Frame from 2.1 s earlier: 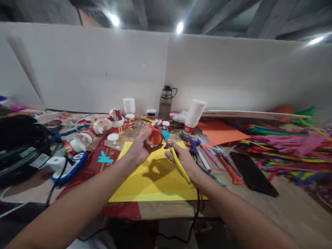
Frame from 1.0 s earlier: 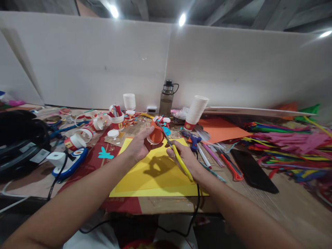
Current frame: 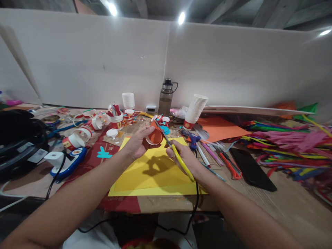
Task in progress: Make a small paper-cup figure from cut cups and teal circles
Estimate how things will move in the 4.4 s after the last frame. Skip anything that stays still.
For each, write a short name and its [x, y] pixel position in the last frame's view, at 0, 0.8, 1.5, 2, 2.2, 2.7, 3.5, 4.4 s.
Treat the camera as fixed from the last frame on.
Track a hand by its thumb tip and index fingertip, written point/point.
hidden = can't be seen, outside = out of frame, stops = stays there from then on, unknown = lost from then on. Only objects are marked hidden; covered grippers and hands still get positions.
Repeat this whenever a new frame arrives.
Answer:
left hand: [155, 127]/[154, 128] [154, 128]/[155, 129] [155, 128]/[155, 130] [155, 129]/[155, 131] [156, 132]/[156, 133] [156, 133]/[157, 134] [156, 132]/[155, 135] [157, 130]/[157, 132]
right hand: [165, 150]/[168, 152] [165, 150]/[168, 153] [164, 151]/[169, 155] [165, 152]/[170, 157] [164, 153]/[169, 155] [165, 153]/[168, 156] [164, 154]/[171, 158] [165, 152]/[171, 155]

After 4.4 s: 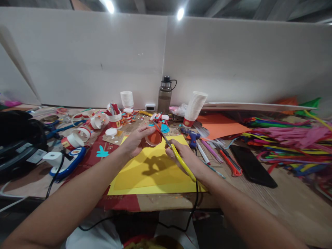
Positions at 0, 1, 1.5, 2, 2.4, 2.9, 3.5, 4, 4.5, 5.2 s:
left hand: [156, 129]/[156, 130] [156, 130]/[156, 131] [155, 126]/[155, 130] [155, 128]/[154, 130] [155, 129]/[154, 130] [156, 128]/[156, 130] [151, 123]/[159, 128] [149, 122]/[155, 126] [152, 126]/[156, 129] [152, 125]/[156, 127]

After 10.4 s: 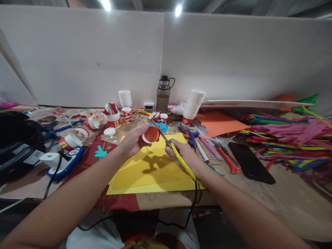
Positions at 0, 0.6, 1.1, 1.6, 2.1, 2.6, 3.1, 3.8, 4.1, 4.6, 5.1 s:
left hand: [150, 124]/[153, 128] [151, 127]/[153, 130] [151, 126]/[152, 130] [150, 126]/[152, 129] [153, 128]/[154, 133] [153, 127]/[152, 133] [154, 129]/[153, 133] [153, 127]/[152, 131] [149, 123]/[153, 129] [148, 122]/[153, 126] [150, 125]/[154, 128]

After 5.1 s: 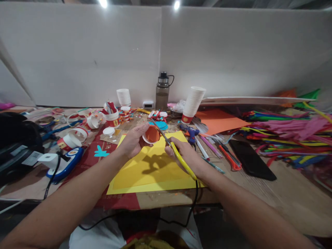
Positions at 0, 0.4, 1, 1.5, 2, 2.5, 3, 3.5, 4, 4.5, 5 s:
left hand: [149, 123]/[153, 126] [150, 123]/[153, 127] [152, 125]/[154, 130] [152, 125]/[154, 132] [151, 125]/[153, 132] [154, 126]/[155, 133] [154, 126]/[154, 134] [150, 124]/[152, 128] [151, 125]/[153, 130] stops

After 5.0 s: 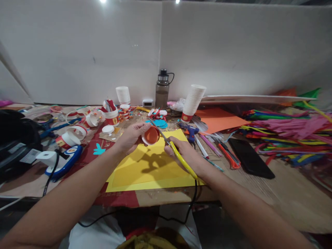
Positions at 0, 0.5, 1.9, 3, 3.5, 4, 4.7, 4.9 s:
left hand: [151, 123]/[153, 130] [151, 122]/[153, 129] [149, 122]/[153, 125] [146, 119]/[151, 122] [150, 123]/[152, 125] [150, 123]/[152, 125] [152, 125]/[154, 129] [153, 124]/[153, 130]

